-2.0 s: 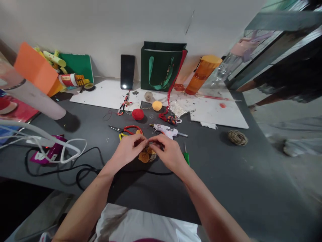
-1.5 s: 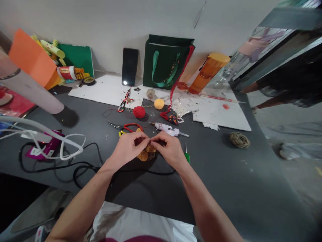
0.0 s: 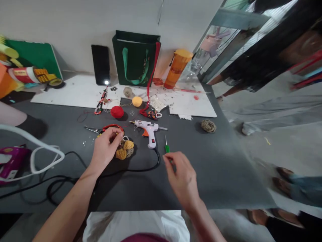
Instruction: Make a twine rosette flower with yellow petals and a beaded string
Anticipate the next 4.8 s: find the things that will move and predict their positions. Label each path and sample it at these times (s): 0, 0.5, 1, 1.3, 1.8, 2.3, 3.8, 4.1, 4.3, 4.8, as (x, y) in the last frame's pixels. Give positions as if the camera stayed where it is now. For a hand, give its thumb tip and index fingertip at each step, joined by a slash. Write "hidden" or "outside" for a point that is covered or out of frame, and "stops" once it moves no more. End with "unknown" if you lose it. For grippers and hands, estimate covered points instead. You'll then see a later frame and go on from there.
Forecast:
green-handled crochet hook: (167, 149) (169, 151) (155, 168) (145, 164) (147, 170) (144, 175) (146, 177) (145, 177) (145, 175) (145, 171)
twine rosette with yellow petals and beaded string: (125, 149) (130, 153) (127, 154) (131, 159) (131, 159) (132, 160) (132, 160) (133, 160) (132, 160) (135, 154)
left hand: (124, 134)/(123, 135) (126, 141)/(125, 142) (125, 141)/(125, 143) (128, 146)/(128, 147) (127, 148)/(126, 150) (126, 152)/(127, 154) stops
right hand: (164, 158)/(162, 160) (173, 152)/(173, 156) (159, 170)/(157, 168) (148, 167)/(144, 165) (150, 174)/(144, 168) (154, 193)/(143, 172) (142, 175)/(136, 173) (140, 174)/(133, 173) (141, 174)/(134, 173) (142, 171)/(136, 171)

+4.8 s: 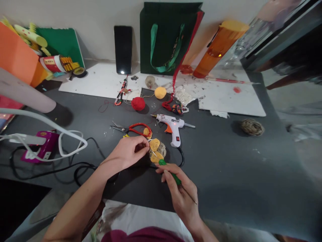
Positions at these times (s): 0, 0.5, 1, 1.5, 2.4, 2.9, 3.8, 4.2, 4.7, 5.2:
green-handled crochet hook: (172, 173) (176, 169) (175, 167) (176, 167) (175, 177) (180, 167) (186, 178) (185, 177) (182, 174) (183, 173)
twine rosette with yellow petals and beaded string: (157, 151) (160, 152) (161, 153) (163, 152) (165, 153) (174, 151) (173, 156) stops
left hand: (147, 148)/(148, 150) (150, 145)/(151, 147) (153, 148)/(152, 149) (153, 151)/(154, 150) (155, 155)/(155, 152) (164, 158)/(163, 149) (170, 161)/(165, 151) (168, 161)/(163, 150) (168, 162)/(164, 150) (170, 163)/(167, 150)
right hand: (166, 171)/(158, 170) (178, 168)/(171, 169) (178, 166)/(173, 164) (178, 166)/(174, 162) (170, 176)/(167, 171) (183, 169)/(179, 165) (182, 180)/(180, 176) (182, 178)/(180, 174) (183, 175)/(182, 167) (185, 174)/(184, 171)

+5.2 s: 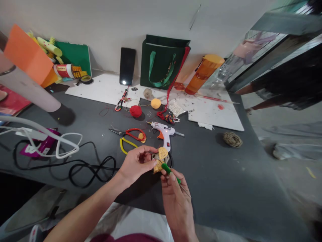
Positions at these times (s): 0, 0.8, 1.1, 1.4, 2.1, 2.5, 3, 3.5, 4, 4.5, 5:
green-handled crochet hook: (171, 173) (171, 182) (173, 184) (176, 185) (173, 177) (174, 177) (175, 178) (176, 178) (178, 177) stops
twine rosette with yellow petals and beaded string: (161, 159) (160, 162) (161, 162) (161, 163) (162, 163) (164, 164) (166, 165) (166, 167) stops
left hand: (159, 163)/(158, 153) (156, 165)/(158, 155) (155, 164)/(158, 155) (156, 165)/(159, 157) (155, 165)/(157, 160) (159, 158)/(159, 158) (161, 162)/(160, 153) (167, 170)/(163, 154) (166, 172)/(164, 157) stops
right hand: (172, 175)/(172, 172) (169, 184)/(167, 180) (172, 185)/(169, 183) (172, 183)/(170, 177) (175, 178)/(174, 176) (178, 180)/(177, 178) (180, 180)/(177, 178) (181, 177)/(177, 175) (182, 175)/(179, 175) (185, 176)/(182, 178) (185, 179)/(182, 179)

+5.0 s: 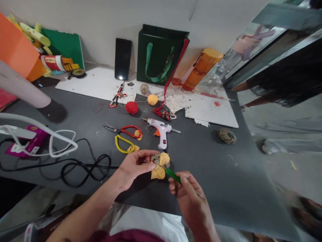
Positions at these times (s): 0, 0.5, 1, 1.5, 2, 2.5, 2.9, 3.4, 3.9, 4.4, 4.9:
green-handled crochet hook: (174, 176) (168, 175) (167, 175) (164, 173) (168, 180) (171, 170) stops
left hand: (160, 169)/(159, 154) (158, 166)/(158, 153) (152, 165)/(160, 151) (149, 153)/(155, 148) (150, 154)/(155, 153) (153, 148)/(152, 147) (153, 155)/(152, 147) (150, 149)/(151, 141) (156, 146)/(153, 140) (159, 145)/(153, 138) (155, 144)/(152, 138)
right hand: (181, 176)/(177, 177) (173, 178)/(171, 174) (171, 177)/(170, 176) (167, 178)/(164, 173) (168, 193)/(161, 170) (173, 175)/(165, 161) stops

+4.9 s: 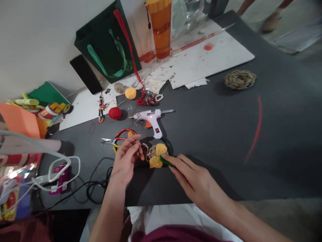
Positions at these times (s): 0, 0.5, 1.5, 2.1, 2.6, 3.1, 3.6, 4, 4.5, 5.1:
left hand: (141, 143)/(139, 136) (142, 151)/(141, 137) (134, 141)/(132, 134) (123, 140)/(124, 135) (129, 142)/(131, 143) (127, 141)/(129, 141) (124, 140)/(127, 138) (121, 139)/(124, 137) (119, 140)/(124, 139) (126, 145)/(128, 143)

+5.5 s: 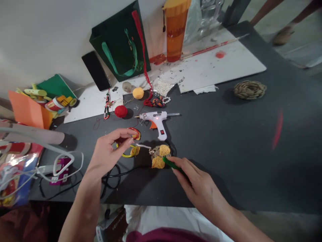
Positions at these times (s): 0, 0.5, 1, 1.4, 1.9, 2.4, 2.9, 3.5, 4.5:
green-handled crochet hook: (174, 165) (174, 164) (173, 165) (173, 166) (171, 165) (171, 167) (170, 169) (170, 171) (173, 170)
left hand: (132, 138)/(135, 135) (144, 144)/(150, 139) (146, 147)/(154, 140) (148, 146)/(152, 140) (148, 144)/(147, 140) (149, 145)/(148, 140) (148, 147)/(149, 148) (149, 148)/(148, 150) (161, 161)/(155, 150)
right hand: (177, 167)/(167, 158) (177, 167)/(168, 158) (177, 167)/(167, 160) (177, 167)/(167, 161) (177, 169)/(167, 163) (176, 170)/(167, 165) (175, 174)/(166, 166) (175, 176)/(166, 168) (178, 174)/(170, 167)

